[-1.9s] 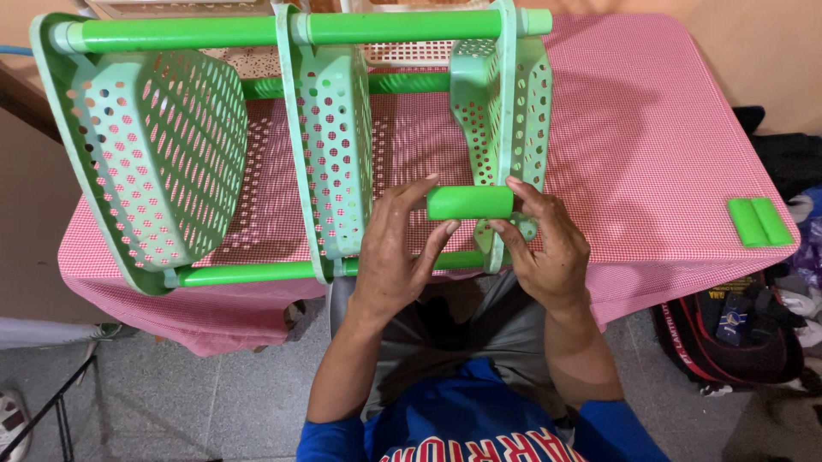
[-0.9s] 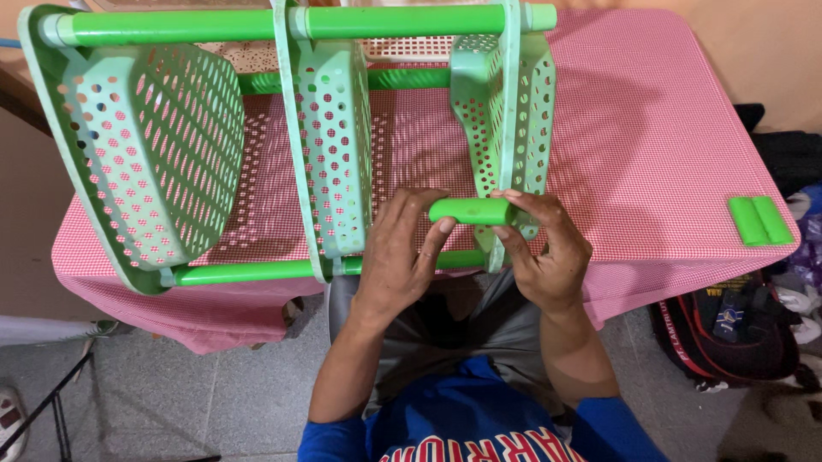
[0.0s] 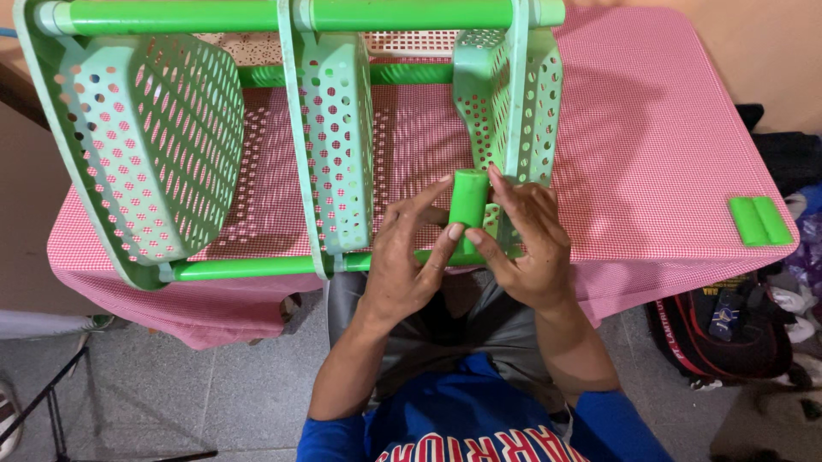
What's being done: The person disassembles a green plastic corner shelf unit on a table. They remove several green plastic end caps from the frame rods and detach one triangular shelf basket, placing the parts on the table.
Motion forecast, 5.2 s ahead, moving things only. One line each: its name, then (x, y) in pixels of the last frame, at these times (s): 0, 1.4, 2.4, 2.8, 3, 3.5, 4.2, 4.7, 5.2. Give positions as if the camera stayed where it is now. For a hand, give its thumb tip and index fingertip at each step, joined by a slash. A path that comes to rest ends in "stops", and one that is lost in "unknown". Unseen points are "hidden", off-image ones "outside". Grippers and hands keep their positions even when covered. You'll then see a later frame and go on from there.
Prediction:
green plastic end cap: (467, 201) (474, 207) (469, 223) (483, 220) (503, 222) (697, 244) (774, 223) (744, 219) (746, 224)
left hand: (460, 230)/(445, 178) (453, 225)/(448, 185) (446, 229)/(459, 199) (470, 228)/(459, 182) (495, 230)/(483, 181) (685, 253)/(688, 208) (749, 263)/(752, 198) (730, 278)/(740, 211) (743, 277)/(742, 216)
right hand: (466, 231)/(493, 173) (479, 224)/(507, 177) (476, 240)/(478, 197) (493, 235)/(511, 196) (513, 232)/(530, 198) (669, 275)/(722, 223) (751, 238)/(787, 220) (734, 240)/(758, 221) (734, 249)/(751, 234)

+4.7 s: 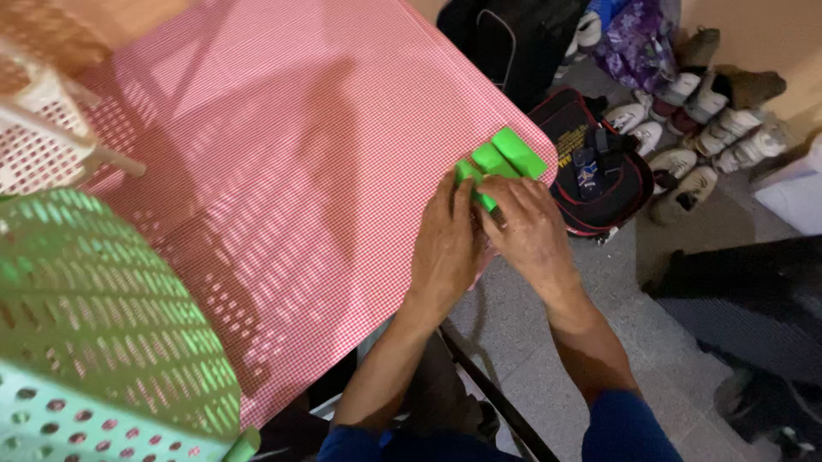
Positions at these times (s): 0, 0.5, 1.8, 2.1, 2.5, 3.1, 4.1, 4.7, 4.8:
light green triangular shelf basket: (96, 340) (96, 340) (96, 340) (96, 340) (96, 340) (96, 340) (81, 321) (49, 349) (28, 360)
left hand: (499, 242)/(467, 178) (507, 237)/(472, 182) (500, 244)/(465, 187) (459, 279)/(422, 209) (269, 426)/(155, 414) outside/(87, 458) (236, 440)/(225, 399) outside/(197, 434) outside
right hand: (479, 208)/(484, 184) (486, 215)/(490, 192) (489, 234)/(498, 188) (447, 254)/(461, 191) (237, 431)/(193, 357) (163, 461)/(121, 402) (207, 396)/(158, 361) (176, 429)/(138, 375) (160, 428)/(122, 368)

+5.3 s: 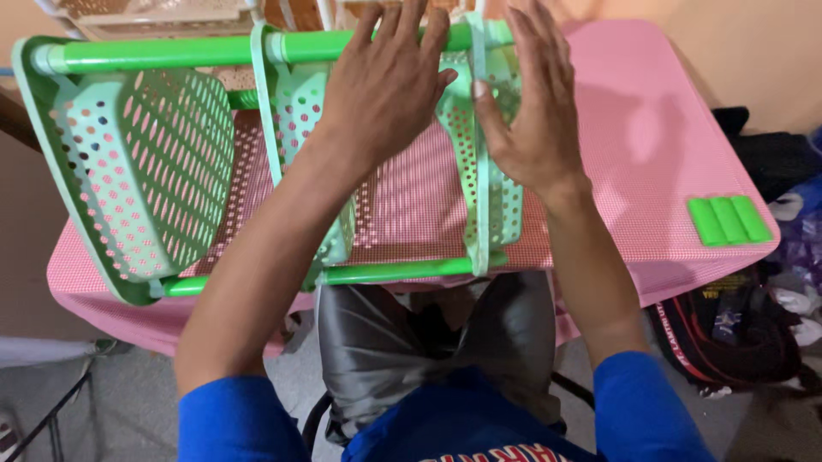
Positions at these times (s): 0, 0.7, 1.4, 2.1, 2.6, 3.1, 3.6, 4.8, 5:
light green triangular shelf basket: (484, 157) (485, 161) (489, 165) (488, 156) (492, 151) (489, 153) (498, 146) (521, 158) (518, 159)
green plastic corner shelf unit: (254, 167) (254, 171) (250, 178) (269, 166) (269, 166) (278, 174) (275, 173) (250, 161) (250, 161)
left hand: (454, 70)/(438, 1) (462, 72)/(464, 15) (472, 78)/(443, 38) (439, 167)/(435, 155) (422, 102)/(422, 66) (447, 105)/(442, 76) (457, 103)/(450, 89) (403, 185)/(306, 148) (338, 183)/(277, 158)
right hand: (480, 83)/(515, 9) (471, 88)/(491, 18) (478, 98)/(502, 28) (480, 97)/(510, 33) (487, 117)/(518, 34) (490, 129)/(514, 41) (500, 128)/(530, 49) (539, 143)/(579, 71) (529, 142)/(565, 71)

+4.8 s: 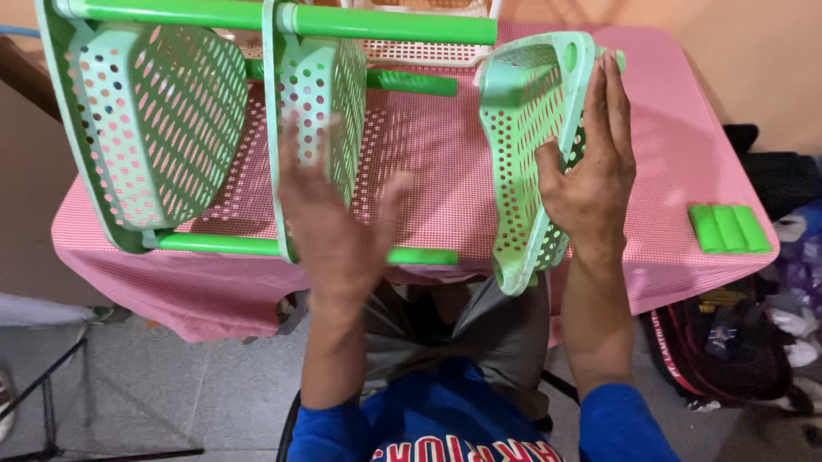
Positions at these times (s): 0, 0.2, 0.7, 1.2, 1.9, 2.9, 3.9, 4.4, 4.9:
light green triangular shelf basket: (533, 154) (530, 154) (530, 151) (532, 145) (563, 140) (533, 159) (489, 156) stops
left hand: (414, 168)/(321, 119) (347, 163)/(288, 131) (321, 151)/(281, 127) (306, 151)/(261, 130) (365, 190)/(326, 160) (431, 192)/(438, 171) (465, 226)/(459, 201) (461, 224)/(452, 201) (460, 226)/(450, 201)
right hand: (553, 139)/(601, 68) (543, 138)/(587, 67) (541, 139)/(582, 70) (537, 137)/(581, 69) (601, 130)/(670, 91) (537, 240)/(587, 216) (478, 249)/(518, 187) (473, 248)/(514, 186) (475, 248)/(512, 189)

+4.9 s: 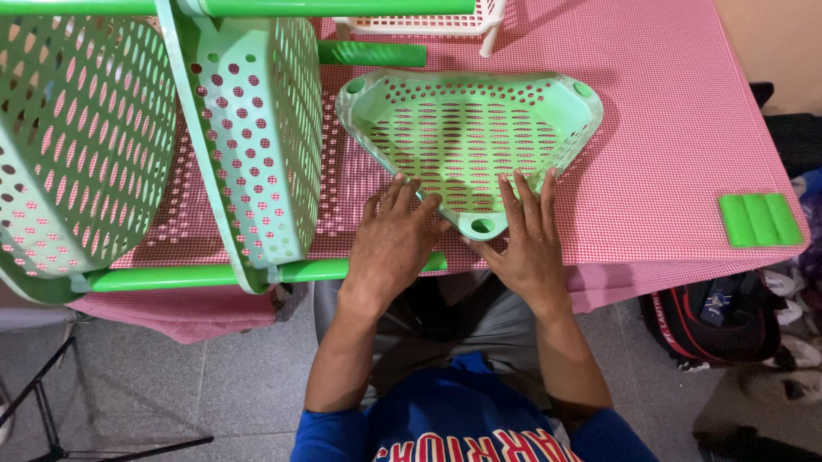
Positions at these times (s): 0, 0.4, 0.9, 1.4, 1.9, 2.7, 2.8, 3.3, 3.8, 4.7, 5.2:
light green triangular shelf basket: (471, 144) (470, 144) (512, 153) (584, 149) (656, 165) (528, 159) (526, 163) (527, 148) (532, 123) (516, 126) (514, 142)
left hand: (444, 228)/(432, 198) (445, 229)/(430, 194) (451, 226)/(432, 179) (493, 254)/(481, 224) (523, 234)/(529, 178) (441, 202)/(414, 130) (434, 203)/(407, 131) (444, 193)/(397, 106) (461, 174)/(402, 87) (426, 213)/(408, 103) (444, 203)/(392, 121)
right hand: (463, 246)/(503, 179) (471, 239)/(494, 210) (513, 239)/(541, 216) (569, 241)/(607, 220) (655, 271)/(698, 251) (558, 208)/(680, 127) (564, 193)/(683, 120) (568, 179)/(651, 113) (615, 130)/(633, 95) (566, 207)/(636, 126) (598, 179)/(655, 124)

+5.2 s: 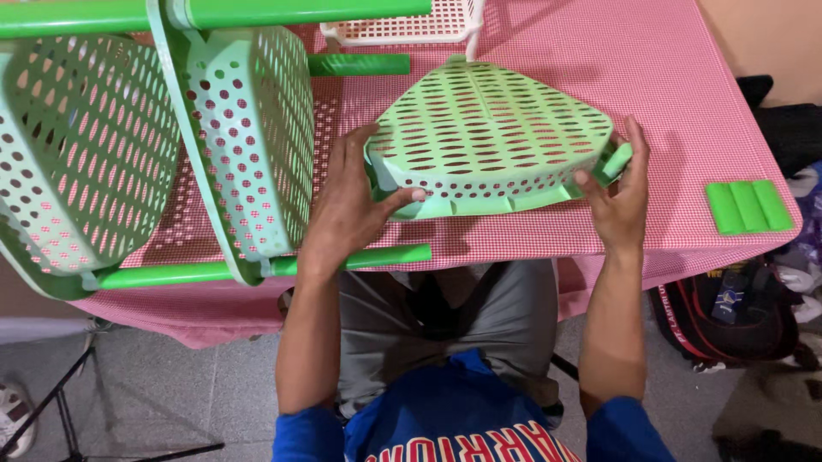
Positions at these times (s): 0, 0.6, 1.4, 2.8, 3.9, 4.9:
light green triangular shelf basket: (488, 139) (488, 143) (539, 149) (518, 146) (526, 151) (530, 131)
left hand: (424, 200)/(372, 123) (412, 193)/(366, 130) (472, 209)/(502, 145) (412, 231)/(394, 136) (393, 173)/(395, 129) (438, 186)/(456, 134)
right hand: (576, 174)/(631, 119) (628, 154)/(639, 141) (609, 210)/(617, 211) (521, 177)/(557, 139) (625, 141)/(663, 106) (498, 186)/(516, 157)

